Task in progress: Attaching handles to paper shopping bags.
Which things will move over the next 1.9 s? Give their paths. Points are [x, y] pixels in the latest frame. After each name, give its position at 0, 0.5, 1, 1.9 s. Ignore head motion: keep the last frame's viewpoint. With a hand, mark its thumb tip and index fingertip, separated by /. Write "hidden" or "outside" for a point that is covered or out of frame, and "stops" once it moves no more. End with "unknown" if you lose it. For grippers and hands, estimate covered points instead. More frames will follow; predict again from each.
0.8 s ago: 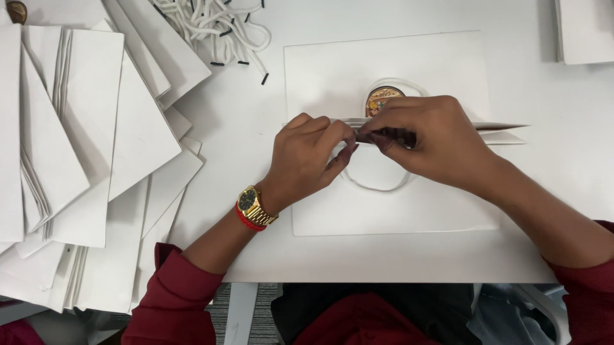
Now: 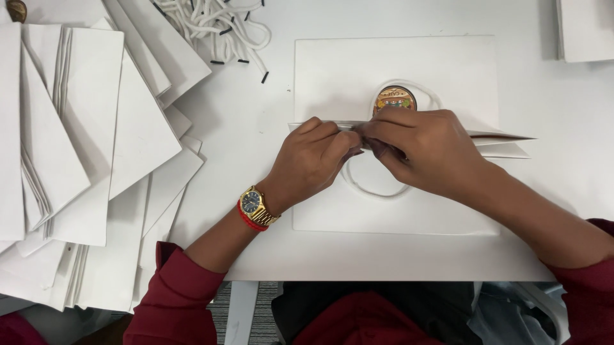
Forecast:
white paper bag with round logo and cord handles: [396, 135] [397, 142] [383, 146] [396, 149]
left hand: [359, 150]/[355, 142] [343, 151]/[375, 126] [325, 151]/[326, 151] [373, 264]/[384, 226]
right hand: [372, 146]/[368, 138] [339, 197]/[341, 169] [355, 235]/[345, 208] [455, 137]/[443, 101]

